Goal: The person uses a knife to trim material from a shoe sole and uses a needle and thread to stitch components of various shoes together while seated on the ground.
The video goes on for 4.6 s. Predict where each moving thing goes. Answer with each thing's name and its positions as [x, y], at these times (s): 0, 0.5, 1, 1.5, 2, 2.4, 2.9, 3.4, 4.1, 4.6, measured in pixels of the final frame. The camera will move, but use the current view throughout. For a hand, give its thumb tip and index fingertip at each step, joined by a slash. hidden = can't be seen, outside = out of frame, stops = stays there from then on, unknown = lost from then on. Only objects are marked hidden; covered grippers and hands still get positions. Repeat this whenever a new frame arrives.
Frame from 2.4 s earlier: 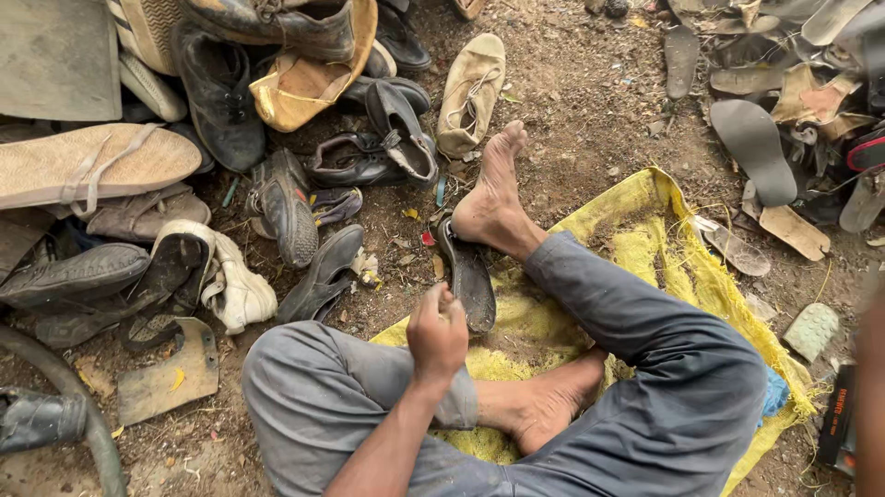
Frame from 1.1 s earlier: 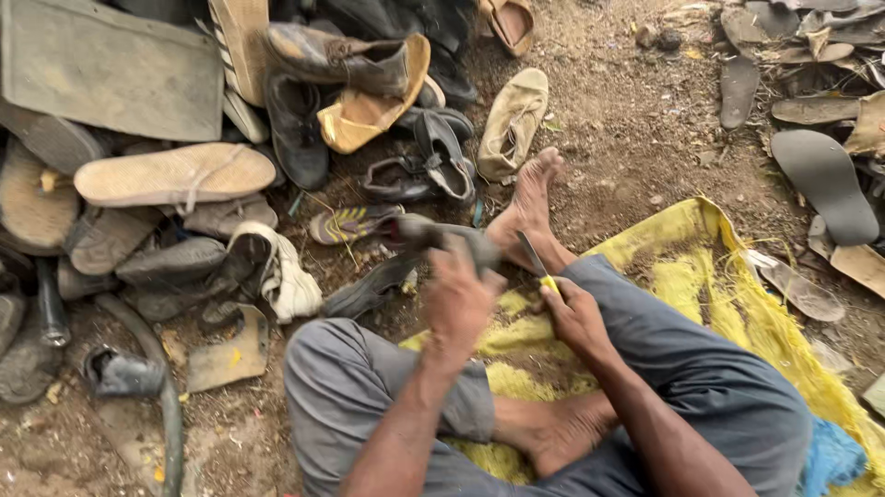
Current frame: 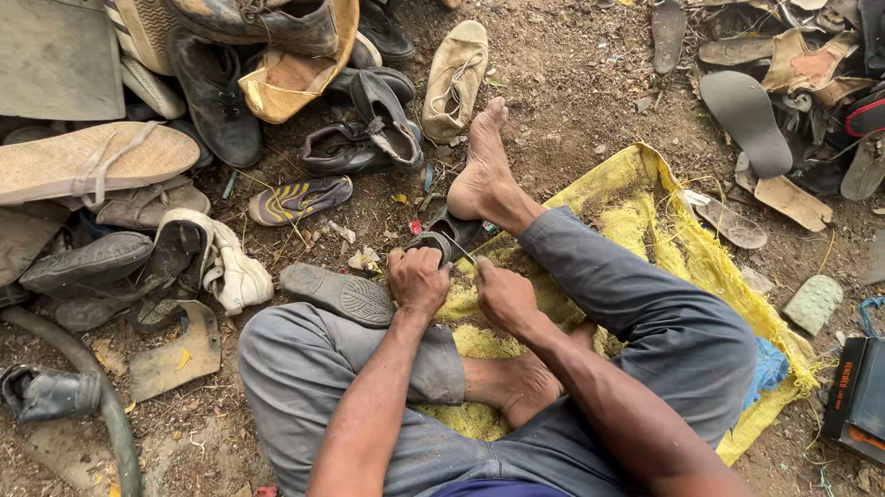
yellow-handled knife: [465, 254] [469, 260] [459, 267] [449, 281] [439, 324] [466, 328] [485, 347] [491, 326] [493, 323] [494, 301]
dark grey shoe with red accents: [445, 240] [448, 237] [447, 238] [453, 238] [453, 246] [470, 260] [487, 271] [482, 269] [493, 269] [496, 256]
left hand: [449, 264]/[438, 261] [452, 265]/[439, 265] [449, 258]/[432, 268] [446, 256]/[428, 267] [445, 251]/[440, 255] [464, 250]/[465, 252] [479, 257]/[484, 263] [469, 314]/[471, 310] [507, 289]/[504, 281] [512, 247]/[509, 239]
right hand: [479, 272]/[481, 266] [485, 288]/[488, 280] [470, 277]/[471, 286] [455, 291]/[456, 302] [444, 334]/[447, 329] [464, 341]/[468, 337] [482, 358]/[480, 351] [491, 331]/[487, 334] [491, 334]/[491, 338] [488, 308]/[493, 312]

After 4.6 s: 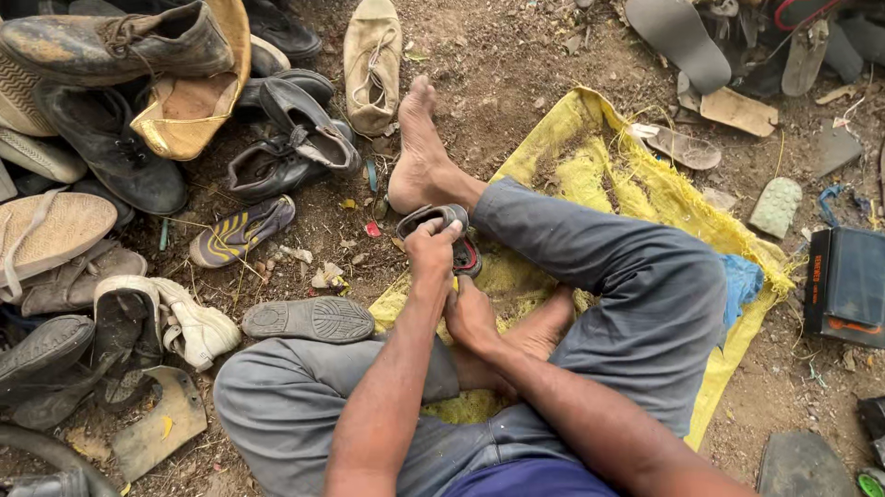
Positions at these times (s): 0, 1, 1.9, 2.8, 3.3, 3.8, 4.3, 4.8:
yellow-handled knife: [455, 282] [463, 268] [420, 258] [429, 287] [433, 260] [450, 293] [454, 325] [437, 330]
dark grey shoe with red accents: [442, 237] [409, 271] [391, 256] [396, 253] [397, 247] [405, 265] [404, 258] [399, 268]
left hand: [457, 223]/[452, 215] [441, 251]/[435, 252] [396, 241]/[398, 242] [415, 295]/[397, 259] [423, 265]/[407, 236] [426, 271]/[403, 241] [419, 274]/[400, 245] [392, 282]/[386, 247]
right hand: [451, 291]/[457, 292] [469, 270]/[479, 281] [424, 273]/[433, 275] [436, 291]/[442, 291] [436, 265]/[444, 270] [451, 301]/[463, 306] [457, 333]/[467, 339] [434, 341]/[441, 351]

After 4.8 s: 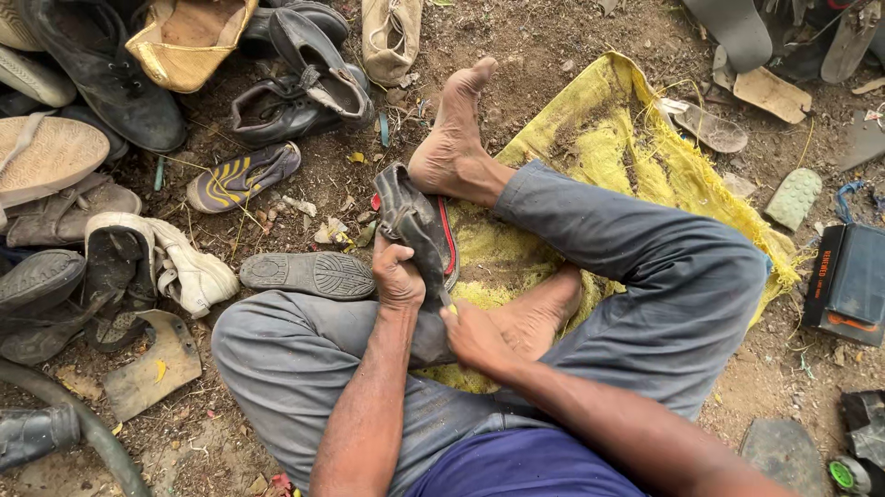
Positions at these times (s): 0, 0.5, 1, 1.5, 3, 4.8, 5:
yellow-handled knife: [448, 304] [443, 261] [420, 254] outside [426, 280] [636, 43] [482, 196]
dark grey shoe with red accents: [416, 237] [393, 244] [378, 245] [359, 225] [399, 268] hidden hidden
black insole with red edge: [445, 242] [445, 242] [403, 237] [496, 30] hidden hidden hidden
dark sole with pale rim: hidden hidden hidden [421, 237] [421, 237] [416, 236] [345, 302]
left hand: [408, 251]/[404, 214] [389, 228]/[376, 218] [369, 234]/[363, 235] [391, 234]/[345, 225] [399, 285]/[357, 265] [410, 255]/[403, 268] [343, 331]/[344, 319]
right hand: [445, 314]/[451, 325] [454, 271]/[453, 253] [430, 276]/[434, 275] [503, 38]/[499, 48] [467, 299]/[436, 276] [502, 123]/[502, 127] [476, 223]/[474, 233]

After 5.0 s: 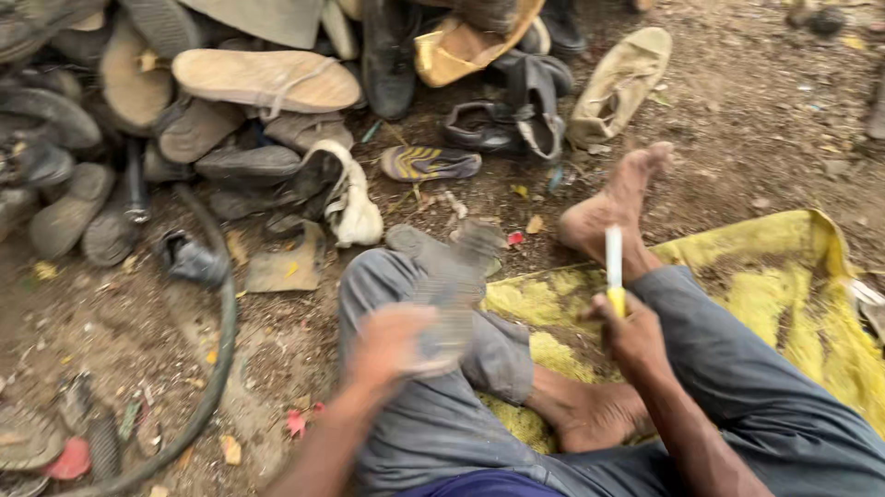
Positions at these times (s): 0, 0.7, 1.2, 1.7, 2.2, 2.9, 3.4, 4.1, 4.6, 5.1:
yellow-handled knife: [615, 276] [540, 226] [599, 260] [561, 258] [568, 275] [550, 272] [533, 292] [515, 282] [518, 311] [571, 332]
dark grey slip-on shoe: [415, 246] [480, 234] [529, 253] [527, 249] [530, 249] [538, 249] [541, 251] [539, 248] [534, 261] [576, 286]
left hand: [437, 322]/[442, 313] [445, 221]/[441, 212] [507, 254]/[503, 254] [543, 261]/[536, 264] [546, 259]/[538, 266] [543, 256]/[537, 253] [540, 251]/[537, 247] [533, 240]/[532, 236] [518, 291]/[523, 279] [592, 307]/[590, 300]
right hand: [598, 295]/[589, 304] [521, 250]/[518, 260] [599, 280]/[604, 279] [566, 279]/[572, 283] [578, 306]/[580, 303] [551, 280]/[547, 291] [536, 296]/[533, 305] [509, 290]/[515, 294] [520, 316]/[519, 320] [569, 335]/[571, 343]

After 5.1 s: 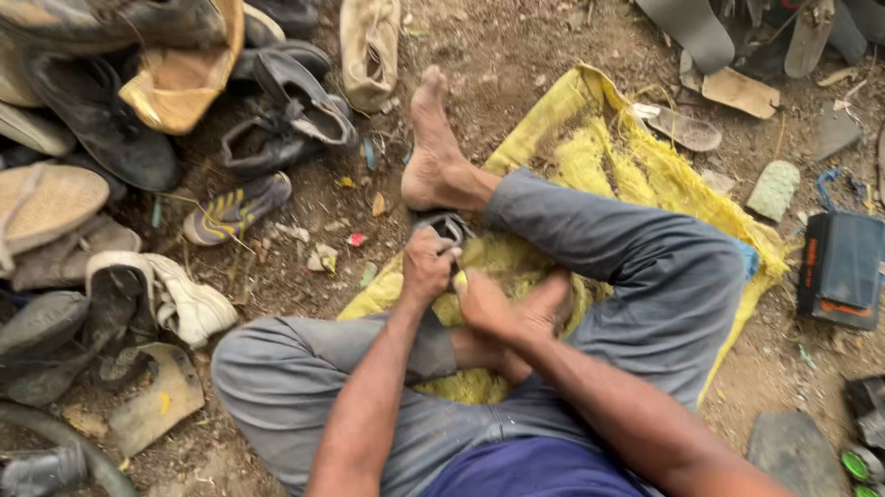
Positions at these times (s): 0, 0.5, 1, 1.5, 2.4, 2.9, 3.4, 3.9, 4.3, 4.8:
yellow-handled knife: [459, 277] [442, 300] [447, 289] [464, 254] [423, 282] [421, 277] [423, 304] [443, 267] [439, 270] [432, 304]
dark grey slip-on shoe: [441, 235] [439, 232] [442, 234] [387, 265] [377, 265] [382, 247] [383, 250] [398, 227] stops
left hand: [458, 249]/[453, 244] [453, 240]/[452, 234] [430, 269]/[435, 253] [431, 247]/[429, 249] [390, 222]/[382, 224] [369, 222]/[370, 217] [365, 218]/[364, 209] [423, 253]/[416, 250] [426, 250]/[420, 247] [425, 243]/[425, 240]
right hand: [458, 281]/[465, 286] [439, 303]/[445, 305] [444, 296]/[444, 311] [460, 262]/[468, 271] [424, 286]/[433, 292] [424, 289]/[436, 296] [428, 319]/[442, 328] [442, 276]/[454, 283] [439, 273]/[453, 287] [436, 312]/[444, 325]

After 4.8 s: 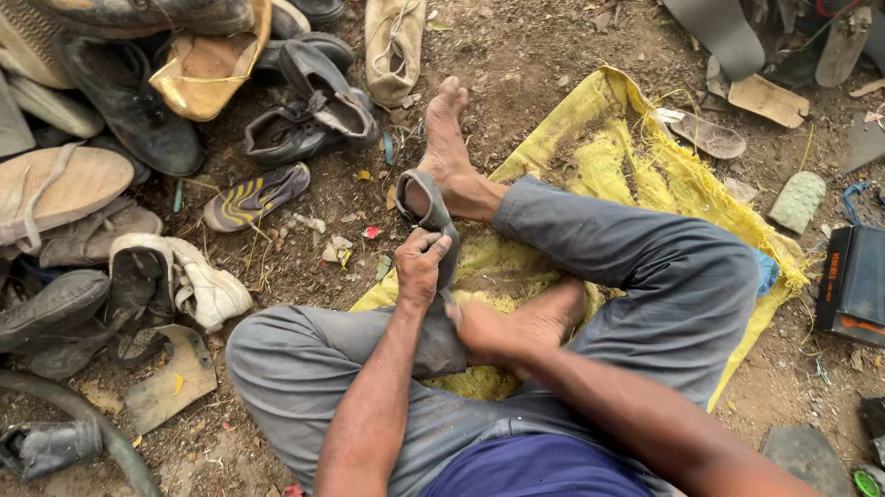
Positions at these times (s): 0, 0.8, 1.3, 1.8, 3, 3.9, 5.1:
yellow-handled knife: [449, 304] [434, 250] [427, 275] [485, 311] [471, 213] [456, 224] [398, 249]
dark grey slip-on shoe: [429, 224] [389, 231] [389, 245] [295, 273] hidden hidden hidden
thin grey shoe sole: hidden [427, 256] [427, 256] [427, 256] [177, 419] hidden hidden
white sneaker: [212, 289] [212, 289] [212, 289] [212, 289] [212, 289] [348, 243] [387, 227]
left hand: [447, 242]/[447, 239] [414, 255]/[401, 260] [398, 255]/[390, 270] [319, 282]/[318, 300] [268, 374]/[280, 372] [349, 260]/[346, 258] [373, 247]/[380, 257]
right hand: [453, 311]/[461, 325] [450, 271]/[443, 251] [445, 285]/[431, 275] [493, 326]/[471, 313] [473, 235]/[473, 229] [461, 248]/[460, 239] [416, 260]/[421, 259]

